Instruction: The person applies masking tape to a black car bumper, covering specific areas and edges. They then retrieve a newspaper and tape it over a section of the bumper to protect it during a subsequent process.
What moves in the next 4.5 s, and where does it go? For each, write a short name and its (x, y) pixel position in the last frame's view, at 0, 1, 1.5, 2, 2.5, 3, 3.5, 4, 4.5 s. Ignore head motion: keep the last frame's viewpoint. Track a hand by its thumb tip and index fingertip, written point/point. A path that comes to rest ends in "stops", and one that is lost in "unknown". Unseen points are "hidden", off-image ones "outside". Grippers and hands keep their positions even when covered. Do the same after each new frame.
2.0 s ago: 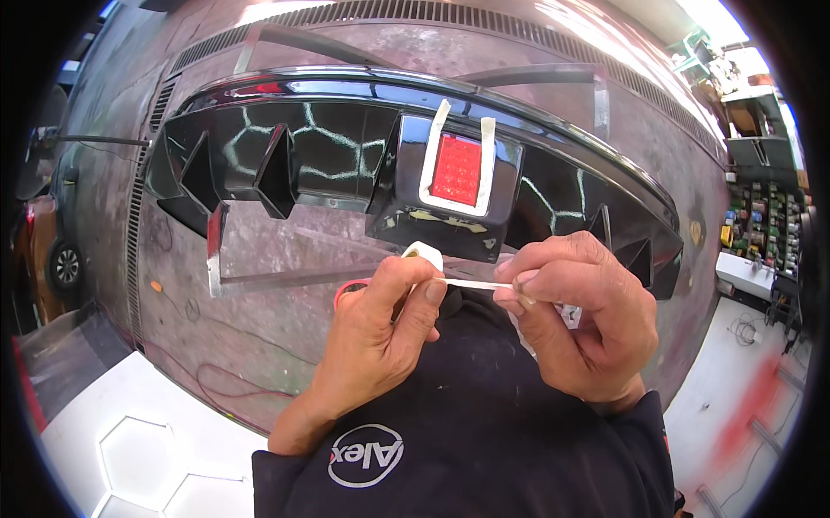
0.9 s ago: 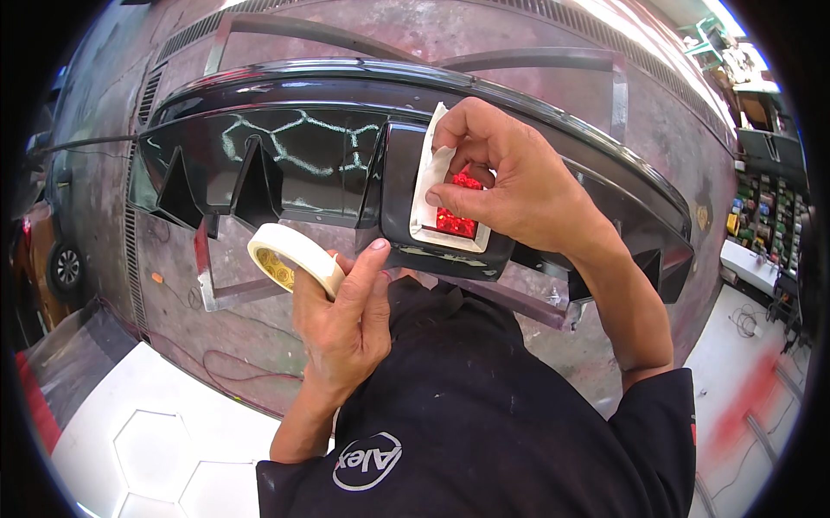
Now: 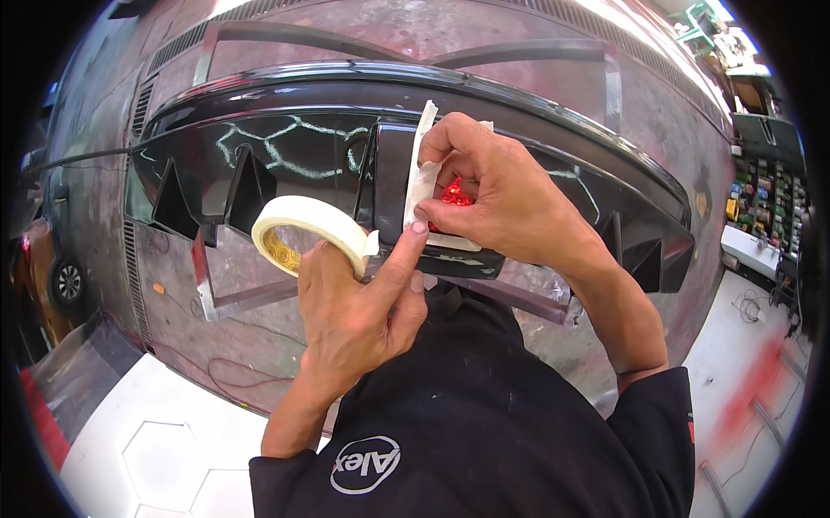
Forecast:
masking tape roll: (311, 238) (330, 216) (332, 219) (318, 239) (387, 186) (347, 245) (284, 261) (309, 243) (320, 213)
strip of masking tape: hidden hidden hidden hidden hidden (672, 432) (447, 193) (436, 198) (434, 190)
left hand: (410, 278)/(422, 230) (431, 262)/(414, 226) (432, 265)/(415, 230) (357, 293)/(272, 182) (402, 216)/(384, 138) (434, 304)/(418, 268) (354, 270)/(330, 219) (382, 272)/(412, 233) (384, 262)/(427, 225)
right hand: (432, 207)/(437, 170) (433, 172)/(440, 159) (432, 158)/(444, 114) (397, 281)/(362, 170) (474, 214)/(488, 192) (624, 119)/(638, 77) (444, 198)/(446, 157) (445, 198)/(435, 155) (442, 206)/(435, 163)

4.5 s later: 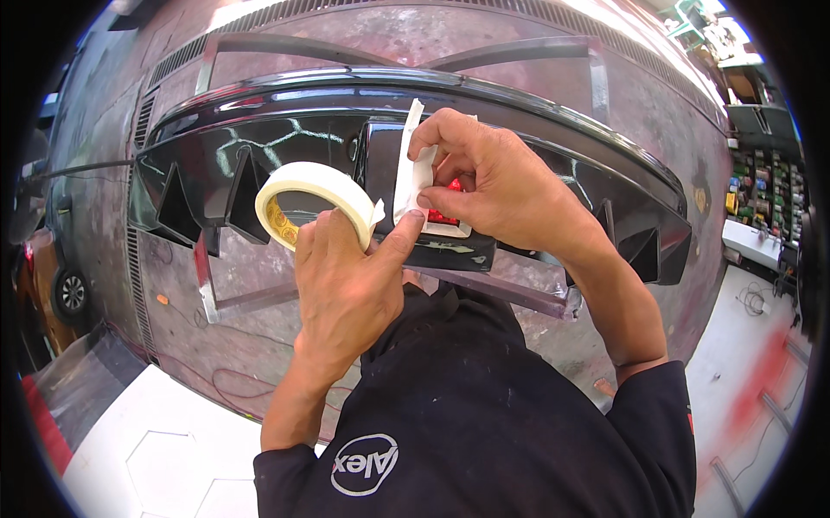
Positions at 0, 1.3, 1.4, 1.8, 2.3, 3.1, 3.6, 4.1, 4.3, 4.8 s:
masking tape roll: (315, 207) (337, 199) (337, 199) (260, 264) (267, 290) (391, 282) (314, 321) (290, 187) (302, 196) (310, 204)
strip of masking tape: hidden hidden hidden hidden hidden (417, 264) (495, 149) (453, 158) (448, 166) (439, 168)
left hand: (377, 254)/(417, 216) (396, 248)/(422, 218) (392, 251)/(420, 219) (318, 292)/(344, 247) (309, 315)/(264, 263) (408, 300)/(380, 224) (395, 348)/(374, 347) (382, 235)/(410, 201) (363, 250)/(408, 218) (365, 252)/(414, 222)
right hand: (430, 197)/(422, 156) (428, 151)/(425, 110) (424, 150)/(434, 72) (412, 193)/(437, 67) (414, 158)/(451, 55) (450, 233)/(458, 215) (524, 108)/(533, 77) (453, 129)/(460, 100) (444, 141)/(451, 117) (432, 147)/(438, 123)

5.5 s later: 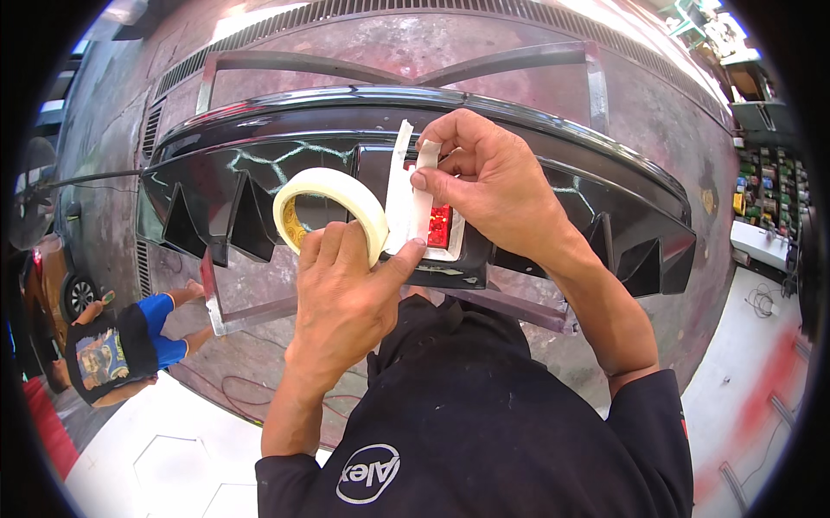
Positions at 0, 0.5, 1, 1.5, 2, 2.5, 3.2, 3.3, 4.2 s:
masking tape roll: (329, 216) (337, 216) (339, 217) (347, 209) (309, 267) (350, 240) (298, 262) (308, 255) (329, 239)
strip of masking tape: hidden hidden hidden hidden hidden (411, 245) (448, 187) stops
left hand: (382, 269)/(419, 244) (405, 276)/(419, 246) (398, 272)/(427, 246) (404, 270)/(429, 242) (348, 321)/(244, 240) (373, 283)/(358, 233) (370, 286)/(379, 249) (383, 287)/(403, 253) (397, 283)/(430, 245)
right hand: (421, 175)/(421, 150) (429, 160)/(430, 141) (430, 168)/(433, 141) (431, 148)/(454, 67) (402, 296)/(385, 166) (451, 224)/(464, 198) (447, 202)/(446, 163) (443, 200)/(444, 157) (451, 200)/(454, 152)

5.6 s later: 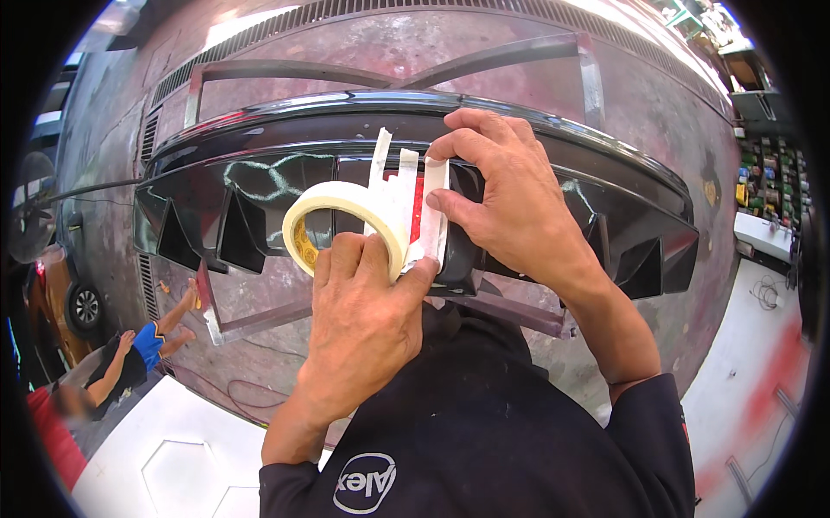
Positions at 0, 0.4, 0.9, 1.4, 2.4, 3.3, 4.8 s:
masking tape roll: (345, 232) (341, 211) (352, 207) (353, 188) (298, 232) (306, 339) (335, 223)
strip of masking tape: (432, 210) (434, 194) (434, 188) (437, 190) (434, 203) stops
strip of masking tape: hidden hidden hidden hidden hidden (450, 129) (416, 210)
left hand: (411, 294)/(425, 265) (410, 273)/(427, 242) (412, 270)/(425, 234) (408, 253)/(430, 218) (353, 294)/(346, 193) (381, 395)/(360, 357) (421, 284)/(417, 249)
right hand: (444, 193)/(443, 156) (446, 189)/(443, 149) (444, 188)/(443, 150) (445, 158)/(460, 66) (460, 213)/(454, 135) (468, 115)/(489, 67) (424, 221)/(424, 188)

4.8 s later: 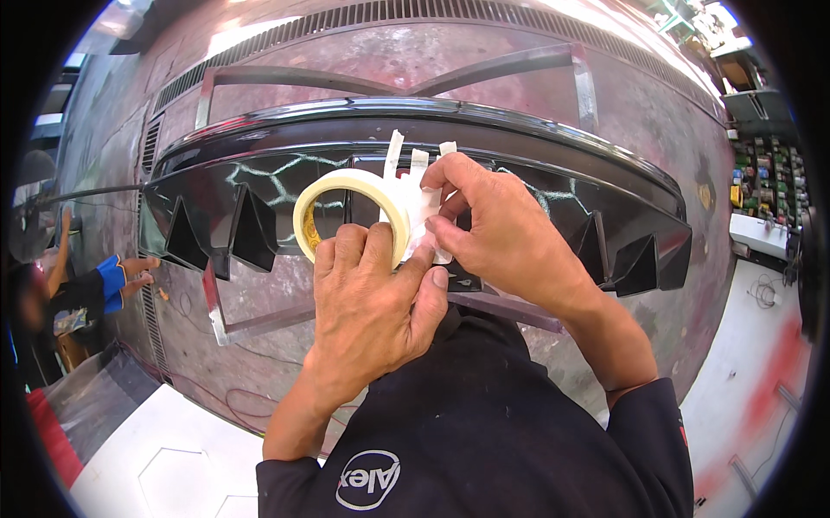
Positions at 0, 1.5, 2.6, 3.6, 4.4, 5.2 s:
masking tape roll: (351, 219) (266, 254) (268, 173) (330, 126) (272, 129) (370, 133)
strip of masking tape: (428, 207) (430, 207) (426, 224) stops
left hand: (433, 276)/(428, 245) (307, 303)/(279, 222) (360, 170)/(334, 143) (402, 164)/(385, 166) (367, 153)/(337, 147) (384, 173)/(375, 87)
right hand: (435, 219)/(434, 189) (431, 226)/(448, 124) (453, 145)/(463, 153) (443, 170)/(455, 170) (437, 197)/(434, 168) (394, 154)/(390, 122)

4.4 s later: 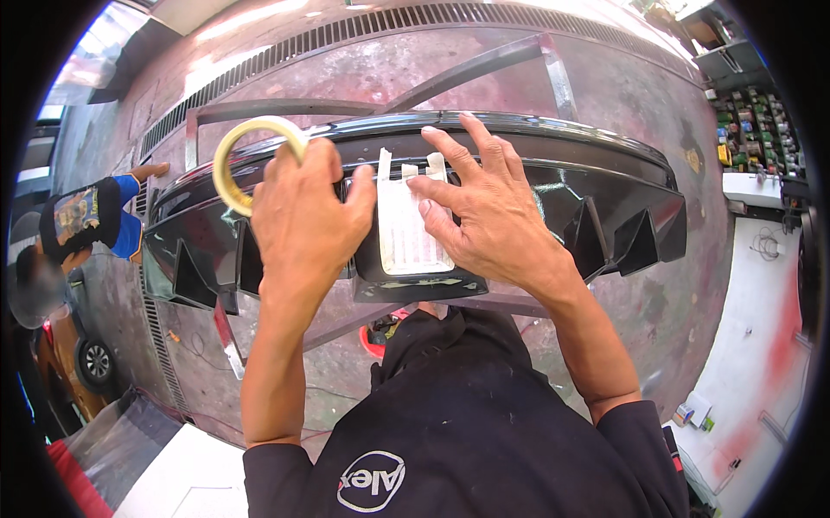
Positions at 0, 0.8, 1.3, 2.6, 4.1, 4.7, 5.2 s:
masking tape roll: (262, 164) (358, 159) (282, 249) (281, 338) (479, 431) (473, 468) (484, 454)
left hand: (357, 175)/(327, 174) (377, 195)/(355, 113) (304, 267)/(302, 257) (291, 354)/(289, 341) (488, 439)/(480, 425) (480, 472)/(459, 459) (490, 456)/(482, 436)
right hand: (430, 208)/(423, 181) (383, 176)/(374, 147) (418, 183)/(422, 185) (419, 164)/(433, 139) (508, 450)/(492, 431) (479, 474)/(474, 463) (502, 426)/(500, 422)

